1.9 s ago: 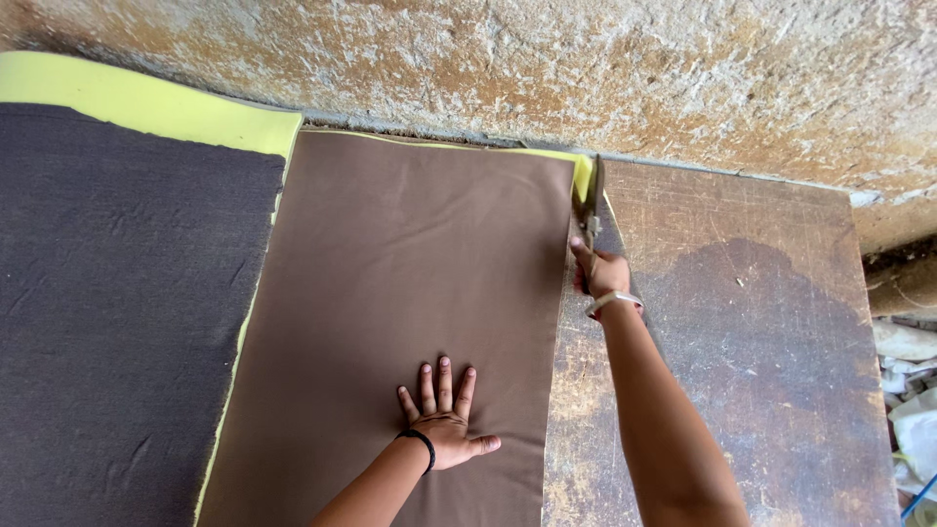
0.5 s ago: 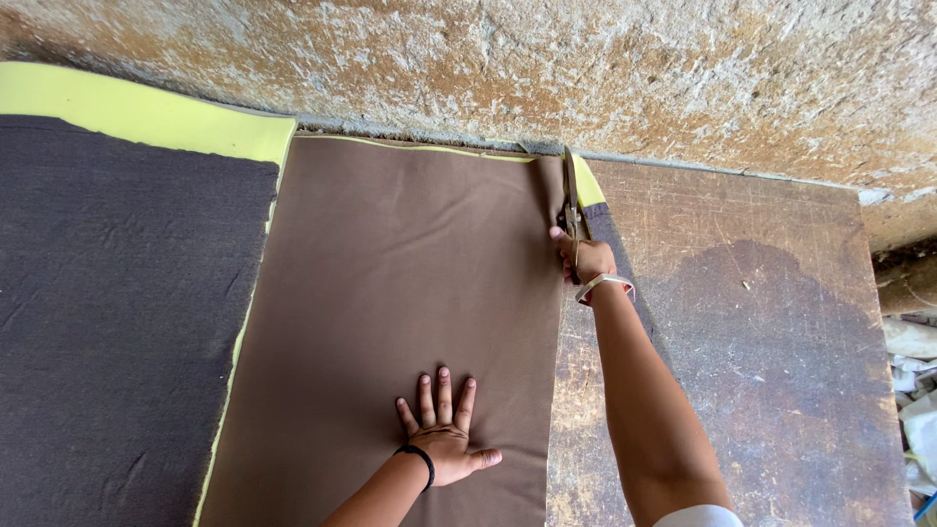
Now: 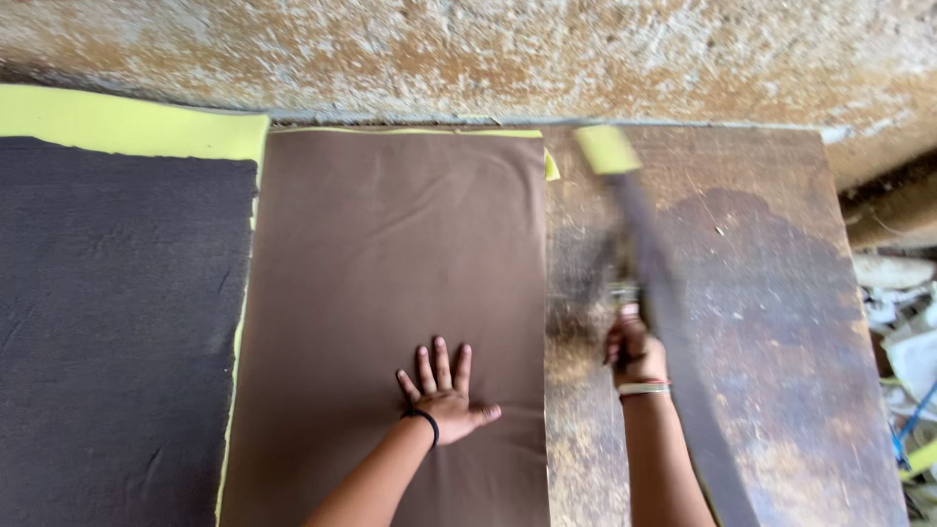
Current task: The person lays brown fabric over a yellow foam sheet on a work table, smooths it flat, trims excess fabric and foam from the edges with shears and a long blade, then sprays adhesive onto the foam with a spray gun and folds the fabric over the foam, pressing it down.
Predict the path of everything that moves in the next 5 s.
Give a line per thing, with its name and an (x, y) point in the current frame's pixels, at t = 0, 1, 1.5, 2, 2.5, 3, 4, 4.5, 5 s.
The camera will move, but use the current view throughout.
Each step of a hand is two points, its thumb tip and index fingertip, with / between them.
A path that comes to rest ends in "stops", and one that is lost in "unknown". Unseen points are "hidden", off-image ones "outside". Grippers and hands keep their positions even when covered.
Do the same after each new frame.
large metal shears: (625, 285) (457, 475) (246, 498) (186, 498) outside outside (82, 423) (135, 457) (263, 458)
brown fabric with beige backing: (395, 307) (395, 307) (395, 307) (433, 354) (234, 350) (115, 332) (86, 319) (30, 340) (30, 340)
yellow foam sheet with dark backing: (146, 315) (146, 315) (146, 315) (146, 315) (146, 315) (146, 315) (146, 315) (359, 350) (391, 353)
left hand: (498, 411)/(461, 347) (467, 489)/(467, 462) (232, 501)/(253, 483) outside/(201, 502) outside outside (97, 450)/(74, 421) (153, 478)/(122, 470) (269, 480)/(250, 454)
right hand: (629, 308)/(619, 327) outside (531, 511)/outside (427, 478)/(433, 466) (152, 508)/(164, 499) outside/(122, 486) outside (511, 466)/(577, 452) (605, 415)/(641, 418)

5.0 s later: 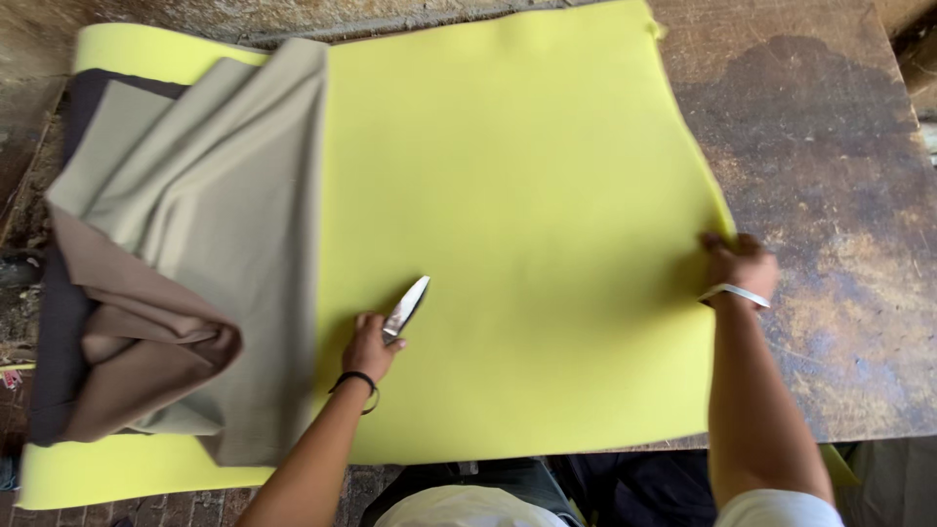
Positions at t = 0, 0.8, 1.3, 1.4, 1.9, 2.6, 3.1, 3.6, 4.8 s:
large metal shears: (395, 325) (475, 293) (413, 327) (397, 330) (350, 350) (320, 328) (81, 321) (165, 270) hidden
brown fabric with beige backing: (205, 249) (205, 249) (332, 255) (340, 263) (283, 263) (230, 249) stops
metal spray gun: (18, 271) (18, 271) (18, 271) (18, 271) (18, 271) (18, 271) (18, 271) (18, 271) outside
blue air hose: (14, 496) (14, 496) (14, 496) (14, 496) (14, 496) (14, 496) (14, 496) (14, 496) outside
left hand: (404, 342)/(384, 323) (419, 313)/(424, 299) (271, 305)/(230, 284) (284, 303)/(267, 286) (161, 278)/(151, 270) (153, 387)/(109, 378) (60, 390)/(35, 384) (28, 329)/(7, 315) outside
right hand: (703, 234)/(734, 236) (455, 299)/(457, 301) (390, 335)/(397, 335) (375, 341)/(384, 339) (328, 370)/(348, 350) (296, 347)/(316, 327) (46, 347)/(64, 316) (152, 292)/(168, 255) outside

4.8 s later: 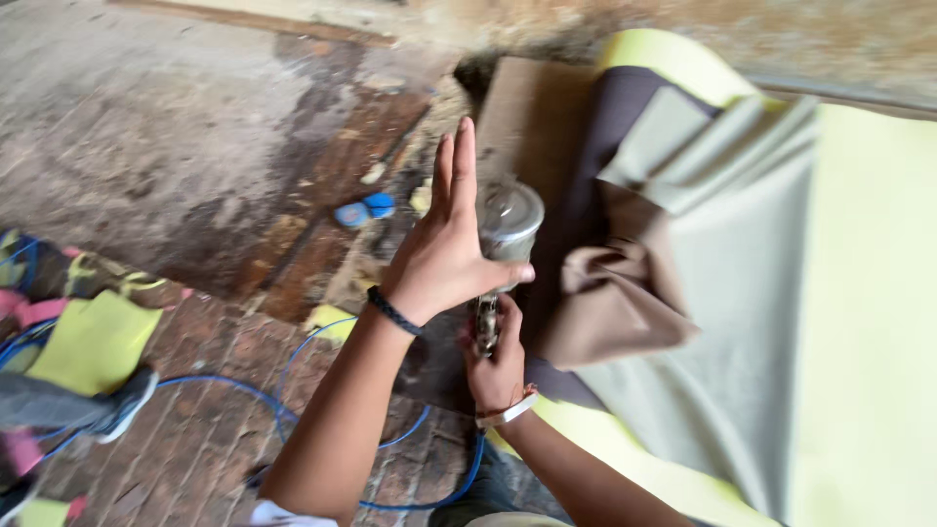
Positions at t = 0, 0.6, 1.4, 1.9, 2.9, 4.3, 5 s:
metal spray gun: (501, 249) outside outside outside outside outside outside
blue air hose: (425, 502) (813, 521) (817, 448) outside outside outside outside
left hand: (529, 273)/(455, 116) (705, 504)/(687, 517) (647, 471)/(642, 486) (857, 472)/(844, 492) outside outside (899, 520)/(871, 520)
right hand: (464, 329)/(496, 293) outside outside outside outside outside outside

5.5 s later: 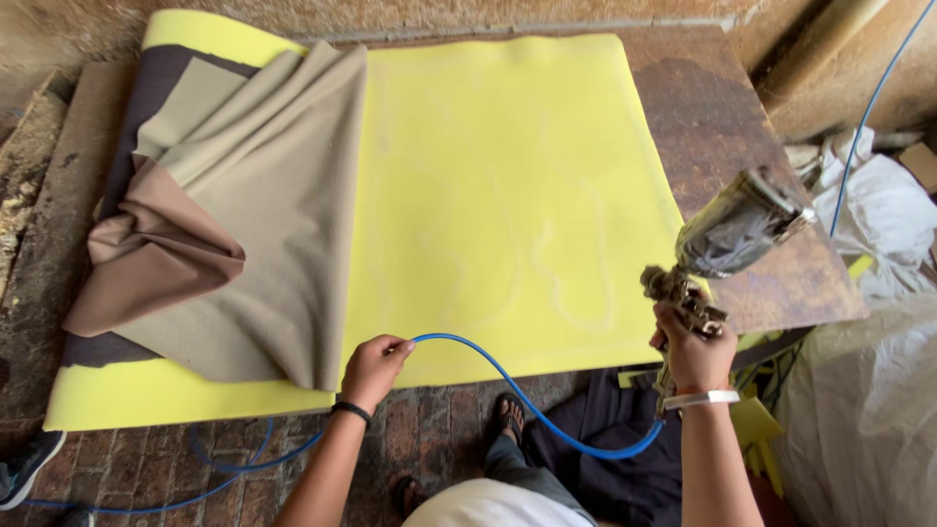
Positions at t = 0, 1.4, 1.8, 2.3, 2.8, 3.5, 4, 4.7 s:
brown fabric with beige backing: (234, 220) (234, 220) (234, 220) (234, 220) (234, 220) (234, 220) (234, 220) (263, 234)
metal spray gun: (710, 256) (791, 143) (578, 212) (554, 307) (381, 254) outside (9, 206) outside
blue air hose: (490, 362) (514, 327) (432, 381) (324, 457) (210, 450) (6, 446) outside outside
left hand: (412, 344)/(408, 353) (403, 353)/(403, 361) (343, 391)/(346, 397) (265, 456)/(268, 455) (161, 466)/(167, 468) (20, 500)/(23, 490) outside (40, 394)/(57, 385)
right hand: (662, 307)/(662, 306) (717, 204)/(722, 203) (559, 272)/(565, 251) (543, 338)/(562, 315) (414, 301)/(419, 295) (24, 253)/(57, 232) (63, 258)/(94, 234) (225, 323)/(241, 308)

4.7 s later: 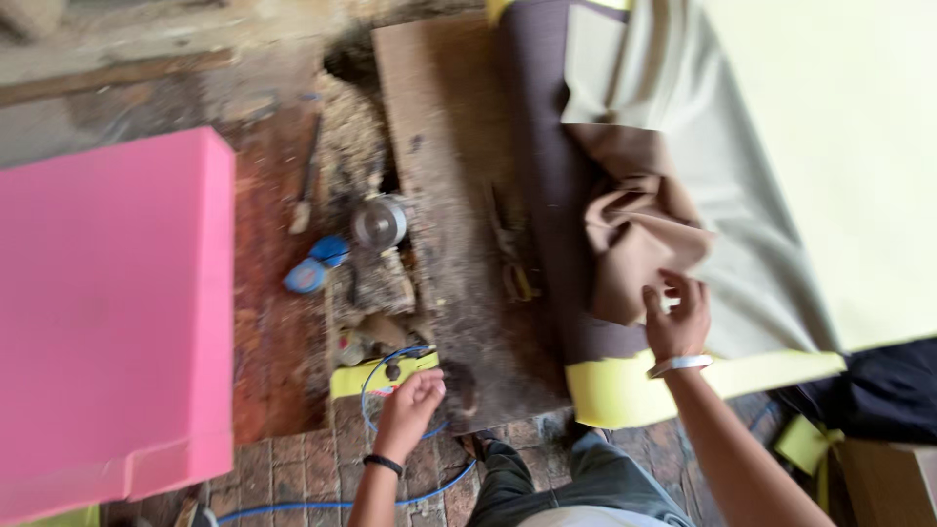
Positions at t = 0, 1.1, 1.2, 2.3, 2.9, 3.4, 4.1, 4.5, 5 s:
brown fabric with beige backing: (688, 190) (686, 160) (699, 168) (876, 198) (933, 177) outside outside (918, 201) outside
left hand: (440, 388)/(439, 377) (554, 254)/(552, 240) (577, 260)/(578, 249) (838, 215)/(843, 196) (719, 168)/(742, 172) (732, 81)/(735, 86) (774, 289)/(756, 261) (865, 286)/(832, 253) outside
right hand: (646, 292)/(660, 274) (618, 203)/(611, 186) (623, 283)/(615, 239) outside/(873, 224) outside unknown

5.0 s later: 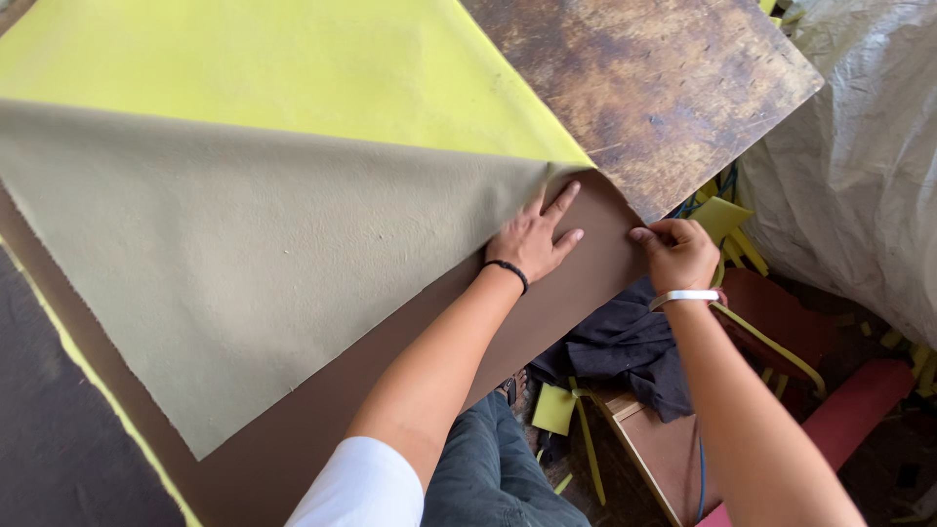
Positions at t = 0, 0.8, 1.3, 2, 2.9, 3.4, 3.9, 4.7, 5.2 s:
brown fabric with beige backing: (337, 285) (314, 307) (314, 307) (314, 307) (314, 307) (314, 307) (314, 307) (199, 72) (211, 77)
left hand: (577, 232)/(568, 189) (331, 420)/(280, 401) (448, 230)/(425, 208) (525, 68)/(524, 35) (277, 440)/(224, 427) (511, 294)/(483, 254) (283, 275)/(233, 254) (86, 66)/(33, 35) (38, 14)/outside
right hand: (640, 231)/(658, 228) (540, 240)/(565, 187) (540, 232)/(565, 179) (429, 235)/(435, 178) (545, 234)/(554, 180) (535, 215)/(544, 163) (468, 230)/(468, 174) outside unknown

